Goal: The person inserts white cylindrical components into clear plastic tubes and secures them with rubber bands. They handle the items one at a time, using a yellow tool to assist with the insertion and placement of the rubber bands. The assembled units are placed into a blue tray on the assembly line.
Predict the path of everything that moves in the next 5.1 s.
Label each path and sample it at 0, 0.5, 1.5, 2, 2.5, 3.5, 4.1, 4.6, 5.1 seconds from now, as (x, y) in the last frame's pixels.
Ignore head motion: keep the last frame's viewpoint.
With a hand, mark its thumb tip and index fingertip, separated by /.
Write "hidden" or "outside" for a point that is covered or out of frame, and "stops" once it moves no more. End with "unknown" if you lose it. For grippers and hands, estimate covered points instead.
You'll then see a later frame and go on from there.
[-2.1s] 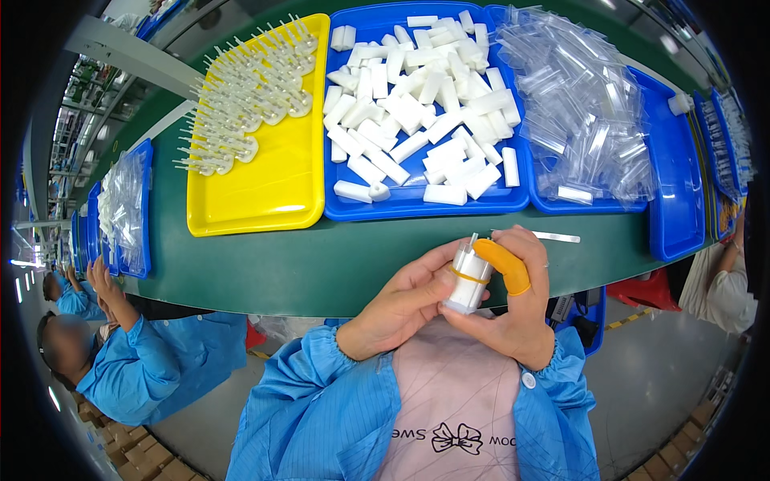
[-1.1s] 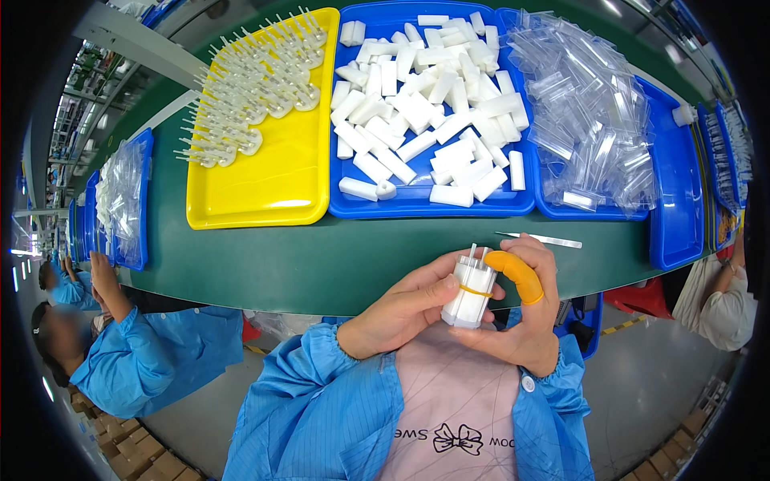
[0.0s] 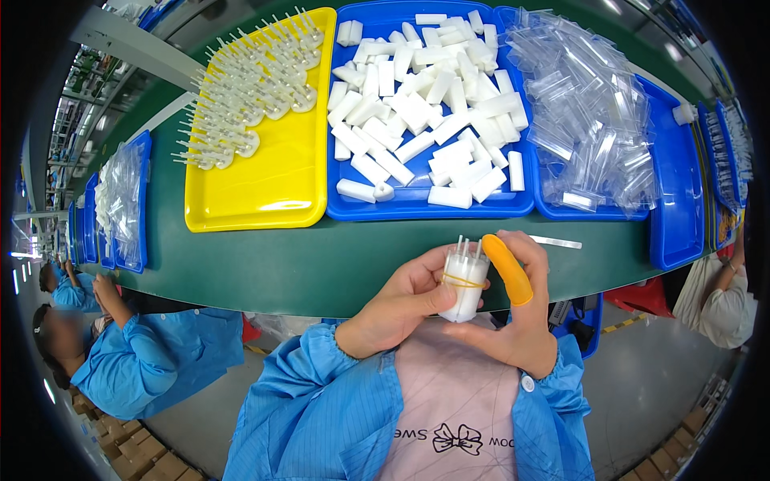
white and clear tube assembly with rubber band: (463, 283) (463, 281) (469, 283) (467, 312) (688, 149) hidden (696, 105) stops
left hand: (454, 290)/(476, 250) (458, 281)/(471, 240) (459, 282)/(481, 256) (432, 315)/(482, 282) (441, 255)/(436, 217) (381, 310)/(379, 289) outside (360, 288)/(354, 274) (316, 268)/(311, 263)
right hand: (454, 318)/(483, 254) (453, 323)/(482, 257) (456, 321)/(488, 257) (475, 345)/(499, 249) (685, 150)/(689, 135) unknown

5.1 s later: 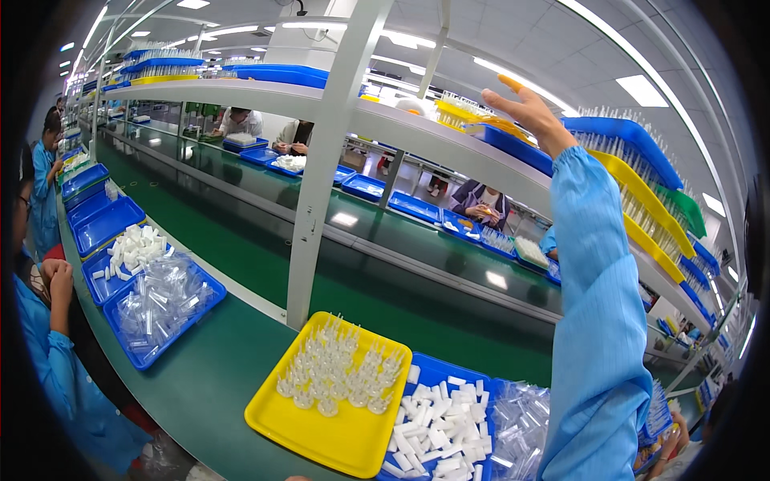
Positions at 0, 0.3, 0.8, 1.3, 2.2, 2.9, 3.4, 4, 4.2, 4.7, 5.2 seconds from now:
bunch of yellow rubber bands: (505, 126) (513, 118) (511, 128) (568, 119) (455, 476) outside outside outside outside outside outside
yellow rubber band: hidden hidden hidden hidden (464, 389) (423, 376) hidden hidden hidden hidden outside
yellow rubber band: hidden hidden hidden hidden hidden (439, 462) (439, 462) (439, 462) (439, 462) (438, 457) outside
left hand: outside outside outside outside (368, 479)/(371, 458) (421, 364)/(420, 362) (422, 372)/(423, 372) (451, 400)/(448, 396) (424, 454)/(432, 449) (421, 453)/(418, 450) outside
right hand: (481, 96)/(505, 82) (489, 122)/(506, 117) (500, 140)/(504, 135) (566, 98)/(565, 98) (468, 479)/(460, 448) outside outside outside outside outside outside

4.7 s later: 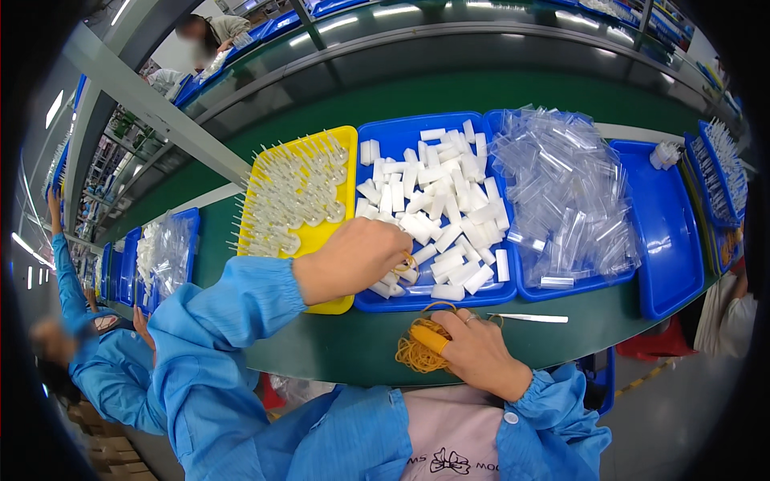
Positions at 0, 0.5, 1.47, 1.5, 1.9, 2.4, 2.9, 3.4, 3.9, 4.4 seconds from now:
bunch of yellow rubber bands: (425, 345) (422, 339) (465, 329) (467, 329) (488, 320) (480, 324) (471, 328) (482, 327) (489, 325) (471, 319)
yellow rubber band: (409, 261) (372, 343) (386, 336) (386, 336) hidden hidden hidden hidden hidden hidden
left hand: (402, 257)/(400, 252) (361, 345)/(364, 337) (474, 386)/(502, 376) (472, 385)/(499, 374) (444, 367)/(464, 356) (479, 370)/(505, 348) (471, 369)/(491, 346) (457, 364)/(479, 345) (446, 354)/(467, 337) (425, 345)/(445, 342)
right hand: (446, 353)/(426, 334) (440, 349)/(423, 323) (499, 334)/(486, 311) (505, 333)/(494, 309) (566, 318)/(566, 297) (588, 319)/(602, 295) (611, 318)/(609, 303) (607, 321)/(619, 314) (627, 341)/(638, 334) (626, 373)/(639, 365)

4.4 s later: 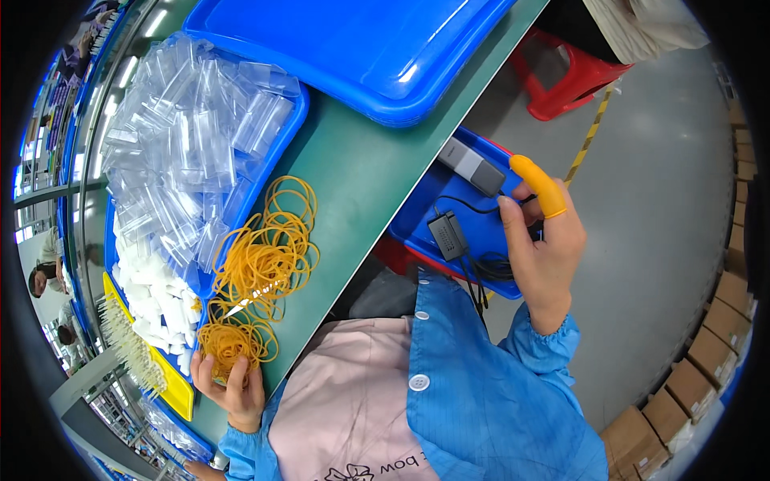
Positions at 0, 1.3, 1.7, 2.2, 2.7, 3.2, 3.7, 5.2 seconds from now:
bunch of yellow rubber bands: (244, 322) (228, 361) (228, 361) (228, 361) (230, 350) (250, 338) (244, 342) (207, 373)
metal tweezers: (255, 296) hidden hidden (236, 313) (237, 314) (256, 286) (254, 284) (200, 404)
left hand: (248, 367)/(241, 363) (211, 416)/(192, 420) (208, 413)/(195, 414) (234, 403)/(211, 400) (272, 393)/(249, 382) (276, 351)/(268, 333) (265, 354)/(256, 338) (205, 410)/(192, 396)
right hand: (505, 201)/(518, 173) (202, 305)/(196, 297) (206, 291)/(200, 284) (218, 322)/(205, 317) (230, 324)/(211, 321) (257, 300)/(257, 296) (261, 294)/(257, 287) (210, 392)/(189, 391)

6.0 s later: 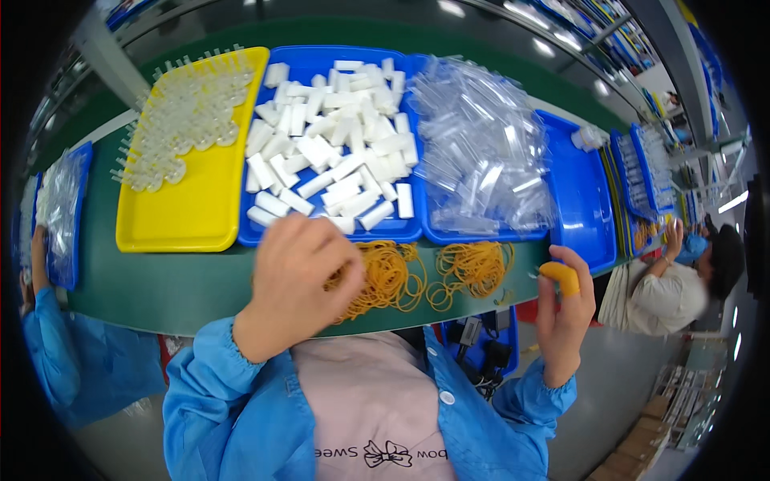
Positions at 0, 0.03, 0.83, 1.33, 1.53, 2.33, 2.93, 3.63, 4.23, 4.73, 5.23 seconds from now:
bunch of yellow rubber bands: (383, 277) (383, 277) (363, 263) (366, 264) (367, 266) (382, 270) (374, 273) stops
metal tweezers: (540, 275) (546, 273) (543, 285) (501, 282) (496, 286) (501, 279) (511, 282) stops
yellow rubber band: hidden hidden hidden hidden hidden hidden hidden hidden (368, 340) (353, 355) (265, 270)
left hand: (348, 267)/(356, 256) (335, 257)/(345, 244) (480, 303)/(494, 287) (423, 299)/(425, 289) (413, 304)/(423, 289) (396, 302)/(413, 295) (356, 265)/(369, 258) (320, 296)/(329, 295) (313, 352)/(317, 347) (333, 353)/(330, 350) (286, 286)/(277, 278)
right hand: (543, 279)/(547, 269) (550, 278)/(554, 269) (542, 289)/(546, 283) (505, 286)/(509, 279) (503, 289)/(505, 280) (508, 282)/(510, 275) (400, 339)/(401, 324) (340, 291)/(337, 277) (378, 345)/(379, 342) (384, 362)/(377, 352) (408, 322)/(414, 310)

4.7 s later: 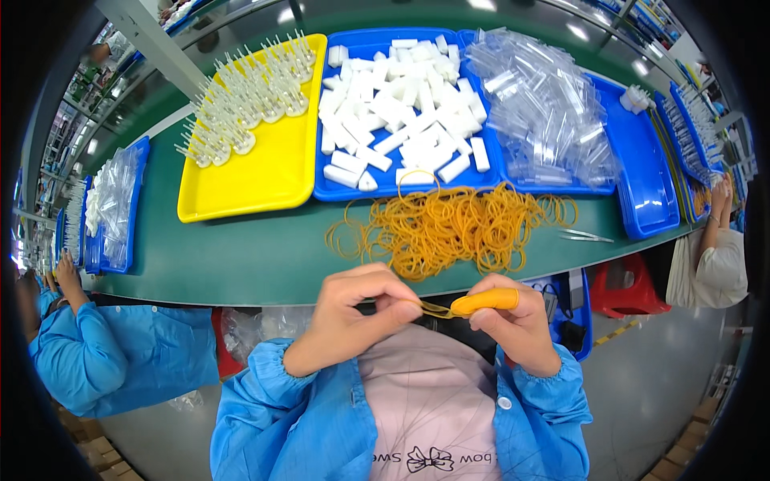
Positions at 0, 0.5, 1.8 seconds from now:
yellow rubber band: (436, 310) (340, 223) hidden
left hand: (414, 308)/(410, 304) (363, 239)/(353, 231) (246, 143)/(241, 136)
right hand: (468, 318)/(460, 306) (496, 260)/(501, 246) (475, 172)/(466, 145)

